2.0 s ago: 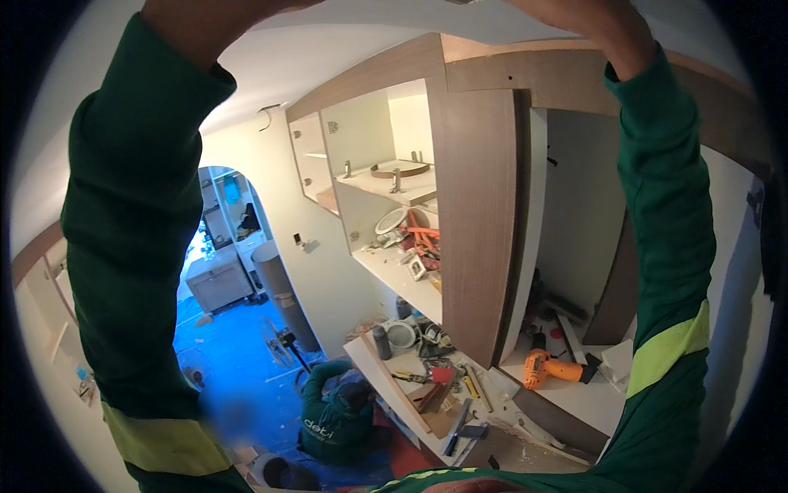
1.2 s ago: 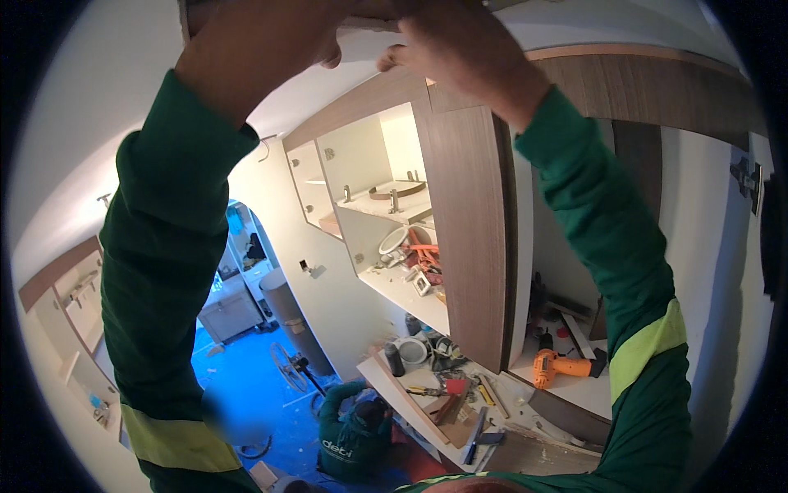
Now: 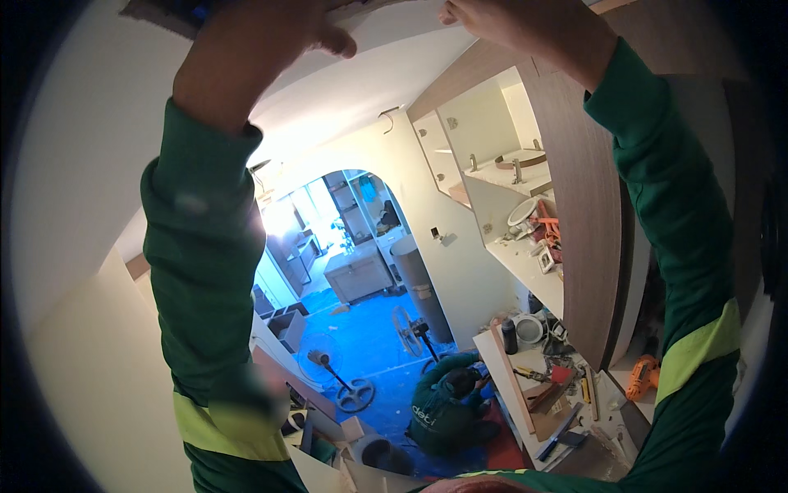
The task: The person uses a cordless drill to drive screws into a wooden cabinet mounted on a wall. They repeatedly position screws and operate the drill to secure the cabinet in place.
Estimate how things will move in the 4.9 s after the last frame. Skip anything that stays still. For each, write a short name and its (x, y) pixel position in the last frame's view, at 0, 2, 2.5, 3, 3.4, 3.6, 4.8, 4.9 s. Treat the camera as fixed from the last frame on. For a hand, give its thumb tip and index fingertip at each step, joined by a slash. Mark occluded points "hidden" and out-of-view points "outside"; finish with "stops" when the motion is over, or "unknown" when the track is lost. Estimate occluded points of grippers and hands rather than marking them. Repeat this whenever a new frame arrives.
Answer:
orange cordless drill: (643, 375) (643, 375) (643, 375) (644, 374) (662, 367) (693, 426) (665, 428) (652, 426)
right hand: outside (582, 347)/(588, 316) (667, 368)/(678, 350) (657, 387)/(665, 362) (665, 390)/(683, 360) (675, 422)/(692, 406) (634, 438)/(641, 421) (623, 434)/(632, 417)

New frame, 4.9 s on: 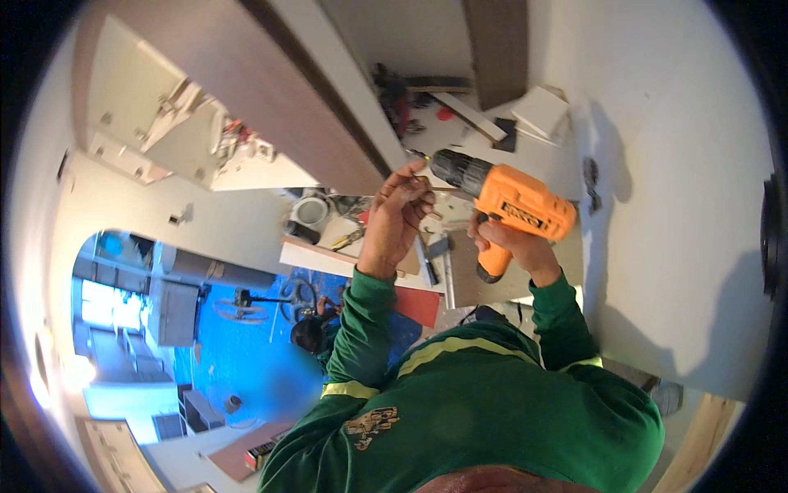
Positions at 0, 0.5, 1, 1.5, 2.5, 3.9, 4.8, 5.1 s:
orange cordless drill: (508, 200) (442, 215) (449, 241) (390, 232) (111, 121) (96, 114) (72, 211) (78, 211)
small black screw: hidden (304, 182) (257, 162) (176, 129) hidden hidden hidden hidden
left hand: (414, 180)/(421, 169) (272, 196)/(291, 176) (291, 179)/(316, 168) (178, 150)/(221, 121) unknown
right hand: (484, 229)/(476, 207) (424, 253)/(407, 233) (429, 245)/(421, 234) (344, 275)/(330, 228) (130, 104)/(72, 153) (106, 99)/(58, 139) (60, 234)/(54, 220) (56, 251)/(61, 214)

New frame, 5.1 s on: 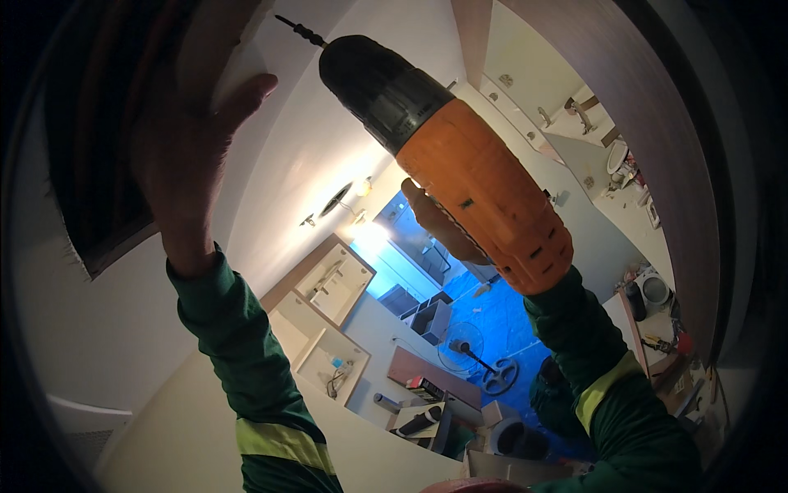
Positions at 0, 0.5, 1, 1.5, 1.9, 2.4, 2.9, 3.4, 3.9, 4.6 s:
orange cordless drill: (458, 164) (467, 159) (476, 154) (480, 151) (485, 147) (496, 140) (499, 136) (503, 127) (496, 126) (499, 118)
small black screw: (283, 20) (299, 15) (303, 17) hidden hidden hidden hidden outside (325, 3) hidden
left hand: (255, 97)/(204, 36) (288, 64)/(206, 31) (281, 71)/(188, 46) (290, 80)/(195, 46) (298, 68)/(193, 51) (293, 72)/(194, 49) (288, 64)/(191, 38) (280, 68)/(194, 53) (284, 72)/(191, 55) (283, 72)/(189, 45)
right hand: (419, 190)/(438, 160) (410, 188)/(420, 164) (410, 184)/(415, 173) (420, 180)/(420, 177) (428, 178)/(425, 170) (428, 193)/(420, 171) (440, 181)/(428, 159) (445, 177)/(436, 155) (436, 156)/(443, 159) (459, 148)/(450, 142)

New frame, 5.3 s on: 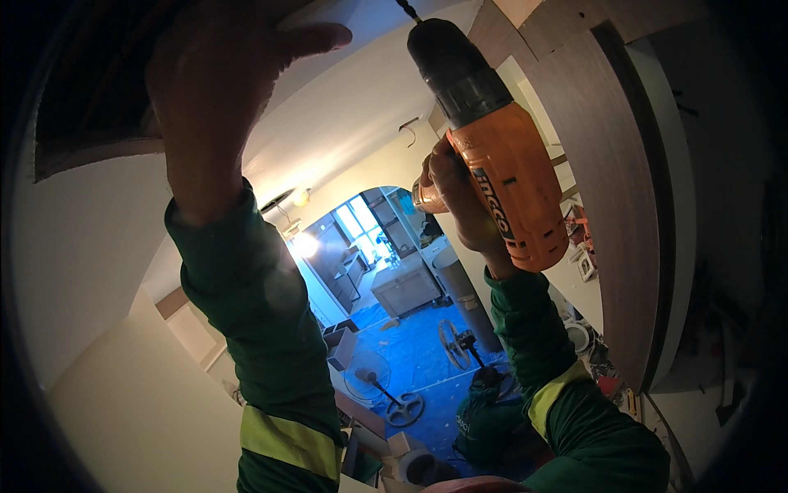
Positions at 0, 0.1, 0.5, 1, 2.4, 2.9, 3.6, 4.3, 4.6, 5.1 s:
orange cordless drill: (492, 147) (492, 146) (487, 139) (484, 137) (507, 139) (508, 132) (597, 266) (655, 358) (656, 360) (632, 370)
left hand: (358, 31)/outside (355, 34)/outside (362, 30)/outside (363, 27)/outside (330, 53)/outside (332, 51)/(270, 3) (367, 8)/outside outside outside outside
right hand: (437, 158)/(434, 172) (436, 157)/(434, 171) (432, 150)/(432, 162) (432, 165)/(443, 148) (487, 158)/(505, 117) (486, 153)/(504, 110) (579, 261)/(590, 227) (626, 340)/(638, 322) (629, 358)/(640, 332) (598, 378)/(606, 358)

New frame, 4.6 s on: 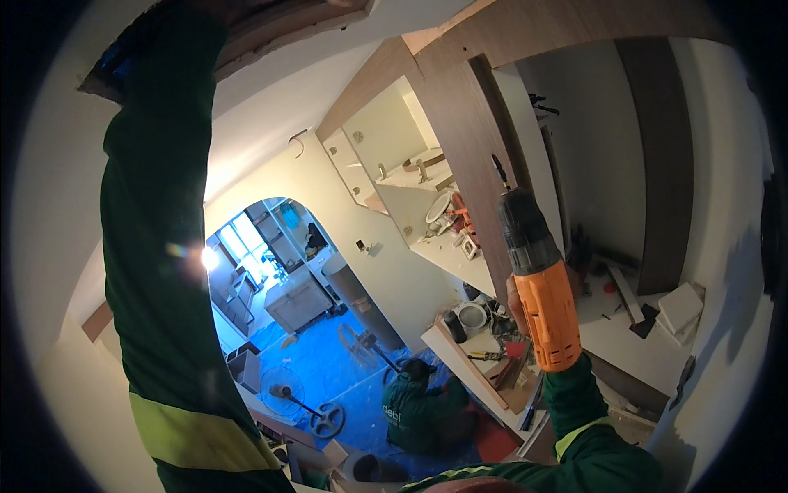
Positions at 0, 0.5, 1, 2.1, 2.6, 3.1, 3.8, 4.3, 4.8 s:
orange cordless drill: (540, 281) (525, 298) (541, 288) (573, 299) (500, 193) (423, 131) (397, 133) (391, 129) (382, 132)
left hand: outside (344, 20)/outside (338, 26)/outside (342, 22)/outside (374, 74)/(379, 60) (285, 31)/(278, 9) (323, 39)/(270, 16) (310, 22)/(257, 25) (319, 15)/(252, 24)
right hand: (517, 283)/(520, 264) (497, 310)/(499, 294) (504, 311)/(507, 296) (540, 309)/(542, 295) (487, 212)/(476, 185) (405, 137)/(394, 133) (393, 142)/(360, 136) (351, 149)/(354, 128) (354, 147)/(361, 117)

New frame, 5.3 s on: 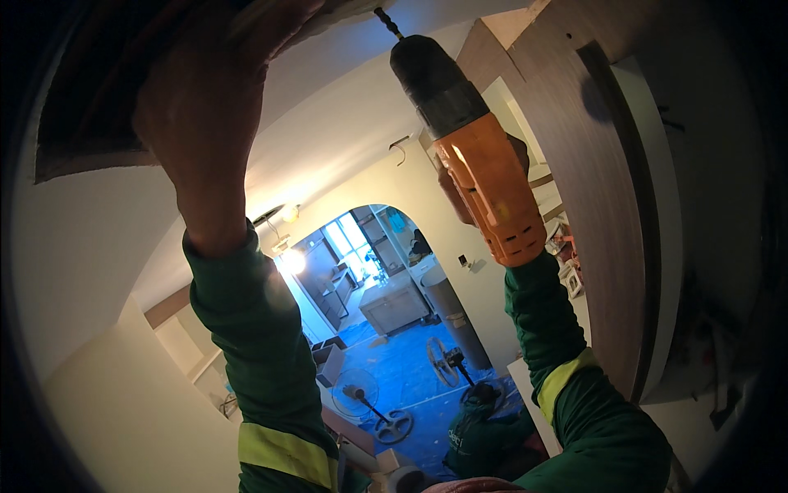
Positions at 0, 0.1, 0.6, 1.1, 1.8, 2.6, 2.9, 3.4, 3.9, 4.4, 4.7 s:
orange cordless drill: (474, 150) (474, 150) (485, 150) (493, 149) (504, 149) (516, 148) (544, 135) (665, 295) hidden hidden hidden
left hand: outside/(244, 36) outside/(251, 27) (322, 1)/(243, 38) outside/(236, 46) outside/(249, 28) outside/(218, 8) (445, 136)/(428, 127) (436, 89)/(479, 70) (641, 444)/(647, 440) (686, 388)/(695, 382) (685, 382)/(689, 378)
right hand: (445, 172)/(454, 125) (445, 172)/(456, 124) (459, 172)/(464, 125) (462, 171)/(473, 124) (469, 177)/(482, 134) (484, 167)/(505, 124) (498, 160)/(516, 125) (605, 304)/(615, 279) unknown

